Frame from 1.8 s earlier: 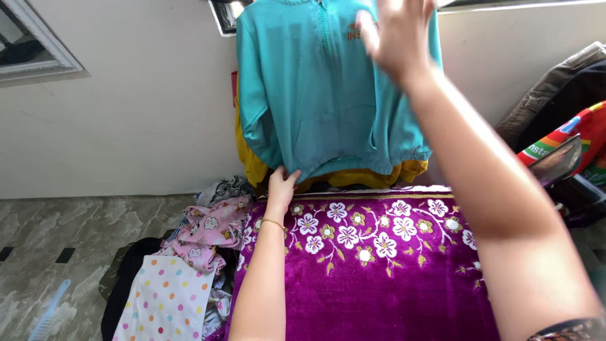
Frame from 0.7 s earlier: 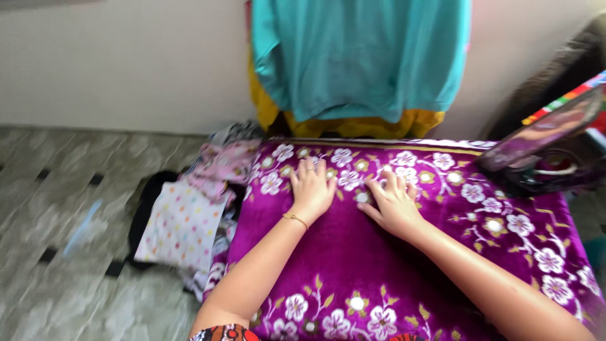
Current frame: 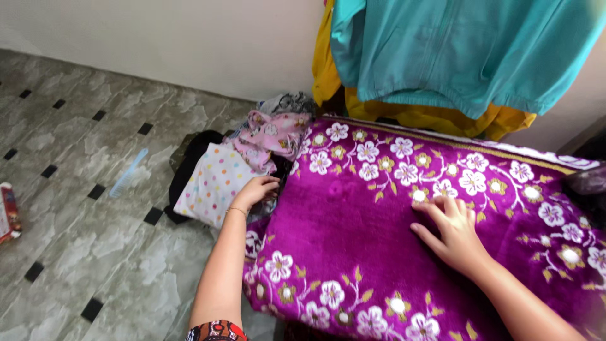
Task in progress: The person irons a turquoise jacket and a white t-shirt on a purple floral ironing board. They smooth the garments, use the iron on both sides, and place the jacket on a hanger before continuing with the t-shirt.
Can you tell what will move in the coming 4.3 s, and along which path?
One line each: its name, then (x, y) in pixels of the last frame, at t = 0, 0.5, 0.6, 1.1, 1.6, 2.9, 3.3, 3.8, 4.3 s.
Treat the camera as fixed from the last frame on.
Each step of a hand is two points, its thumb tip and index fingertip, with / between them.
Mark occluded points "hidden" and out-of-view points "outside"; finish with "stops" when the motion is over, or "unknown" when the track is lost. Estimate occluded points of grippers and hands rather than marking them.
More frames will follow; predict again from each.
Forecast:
white t-shirt with bicycle print: (284, 103) (274, 110) (272, 110) (281, 134) (254, 166) (455, 230) (450, 227) (443, 242) (513, 252)
left hand: (274, 183)/(277, 185) (283, 121)/(275, 104) (286, 132)/(284, 117) (282, 172)/(279, 157) (266, 216)/(257, 213) (436, 241)/(419, 220) (390, 212)/(388, 196) (323, 157)/(329, 153) (532, 203)/(556, 166)
right hand: (415, 229)/(417, 207) (408, 233)/(407, 213) (410, 232)/(409, 211) (415, 227)/(415, 207) (415, 226)/(416, 205) (489, 197)/(474, 200) (512, 283)/(515, 250) (395, 317)/(387, 304) (494, 303)/(494, 277)

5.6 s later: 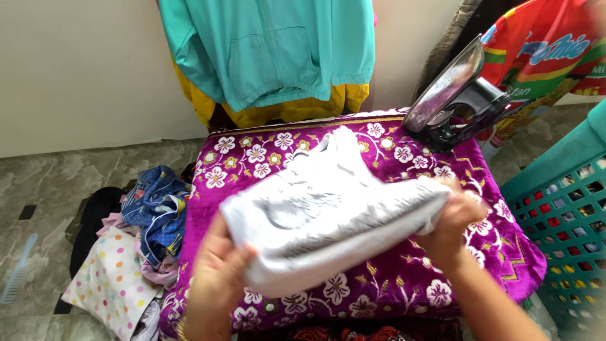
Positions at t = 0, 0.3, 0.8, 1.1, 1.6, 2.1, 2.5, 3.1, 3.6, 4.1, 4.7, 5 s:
white t-shirt with bicycle print: (327, 213) (341, 153) (343, 140) (338, 221) (339, 238) (343, 237) (341, 235) (342, 236) (341, 231) (339, 226) (339, 231) (335, 231)
left hand: (252, 244)/(249, 201) (235, 136)/(239, 111) (185, 132)/(179, 116) (261, 279)/(262, 264) (260, 331)/(254, 318) (248, 174)/(232, 173) (253, 182)/(241, 181) (248, 173)/(235, 165) (284, 154)/(278, 154) (255, 190)/(238, 185) (266, 266)/(254, 268) (256, 302)/(243, 279)
right hand: (457, 220)/(438, 178) (411, 112)/(401, 97) (465, 93)/(457, 81) (429, 268)/(411, 255) (445, 300)/(432, 291) (385, 196)/(389, 171) (452, 179)/(459, 171) (428, 174)/(428, 168) (380, 139)/(385, 137) (419, 186)/(427, 180) (426, 268)/(429, 266) (445, 294)/(443, 266)

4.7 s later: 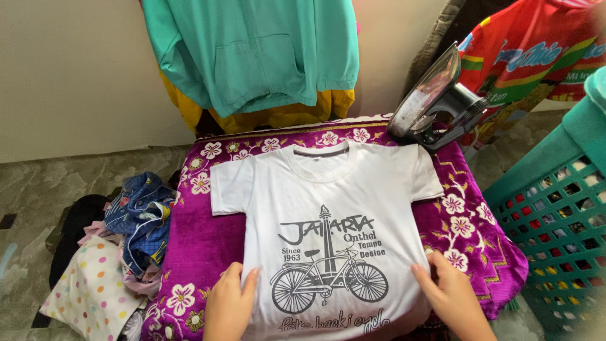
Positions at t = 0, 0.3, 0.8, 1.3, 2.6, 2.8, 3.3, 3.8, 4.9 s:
black and silver clothes iron: (437, 104) (437, 104) (437, 104) (437, 104) (456, 186) (448, 216) (416, 157) (461, 231) (457, 218)
left hand: (254, 271)/(242, 273) (244, 308)/(231, 285) (205, 206)/(189, 203) (216, 178)/(200, 179) (300, 195)/(278, 167) (301, 196)/(280, 168) (300, 197)/(281, 168) (308, 204)/(285, 175) (353, 242)/(342, 201)
right hand: (413, 269)/(416, 268) (431, 295)/(429, 268) (440, 172)/(448, 164) (435, 158)/(455, 156) (456, 145)/(472, 133) (444, 193)/(454, 170) (410, 122)/(420, 112) (468, 197)/(463, 177) (465, 185)/(468, 168)

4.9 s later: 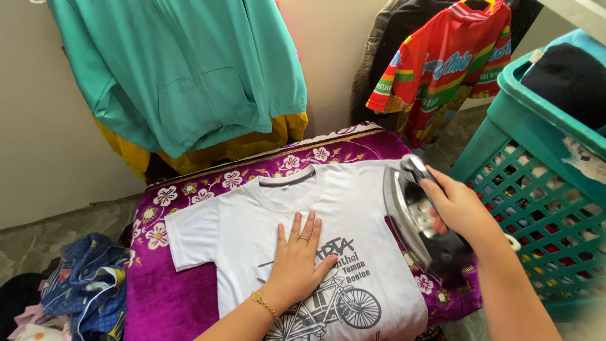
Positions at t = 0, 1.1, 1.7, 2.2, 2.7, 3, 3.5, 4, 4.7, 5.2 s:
black and silver clothes iron: (422, 216) (396, 189) (429, 230) (387, 171) (433, 222) (411, 179) (427, 209) (400, 184) (431, 232) (389, 166)
right hand: (423, 184)/(422, 169) (390, 152)/(386, 147) (423, 199)/(423, 186) (380, 135)/(377, 129) (432, 187)/(438, 174) (409, 141)/(405, 136) (421, 177)/(419, 164) (392, 151)/(400, 143) (430, 203)/(439, 193) (382, 133)/(390, 129)

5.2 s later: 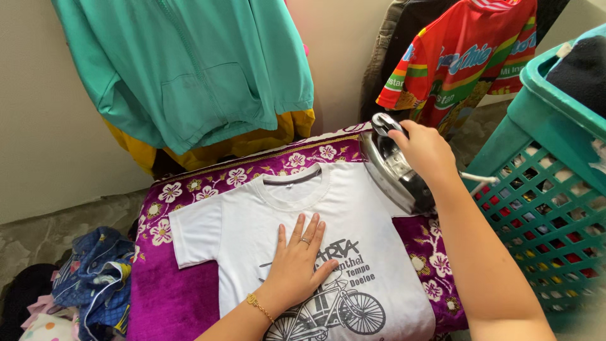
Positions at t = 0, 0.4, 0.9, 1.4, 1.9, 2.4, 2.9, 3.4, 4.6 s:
black and silver clothes iron: (398, 167) (434, 215) (392, 254) (351, 191) (381, 235) (359, 205) (351, 213) (356, 242) (308, 256)
left hand: (335, 264)/(320, 222) (336, 263)/(321, 222) (312, 243)/(286, 210) (312, 245)/(284, 212) (311, 243)/(283, 209) (279, 228)/(250, 203) (269, 222)/(238, 200) (270, 222)/(238, 200) (179, 211)/(152, 223)
right hand: (391, 133)/(400, 128) (435, 190)/(440, 175) (396, 237)/(403, 206) (343, 164)/(353, 153) (380, 214)/(388, 198) (353, 178)/(363, 168) (346, 189)/(355, 173) (351, 221)/(358, 201) (304, 239)/(302, 212)

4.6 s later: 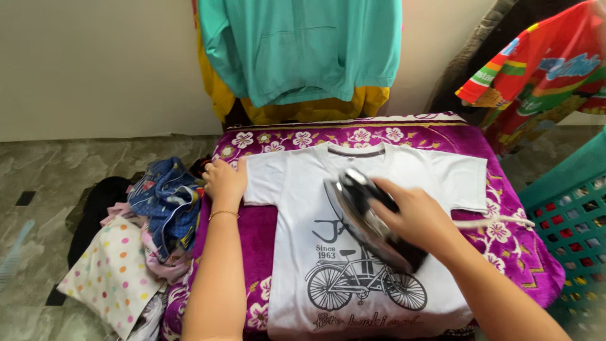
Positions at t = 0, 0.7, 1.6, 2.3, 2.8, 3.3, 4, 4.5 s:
black and silver clothes iron: (371, 222) (352, 258) (320, 223) (279, 181) (299, 200) (316, 210) (281, 163) (331, 222)
left hand: (244, 160)/(218, 165) (248, 165)/(228, 167) (244, 165)/(232, 163) (228, 164)/(221, 163) (223, 162)/(220, 164) (226, 164)/(222, 166) (232, 166)/(225, 168) (227, 166)/(222, 168)
right hand: (372, 205)/(372, 180) (348, 243)/(346, 210) (316, 208)/(313, 182) (267, 163)/(267, 145) (290, 189)/(283, 169) (311, 200)/(301, 177) (269, 145)/(269, 131) (325, 211)/(319, 184)

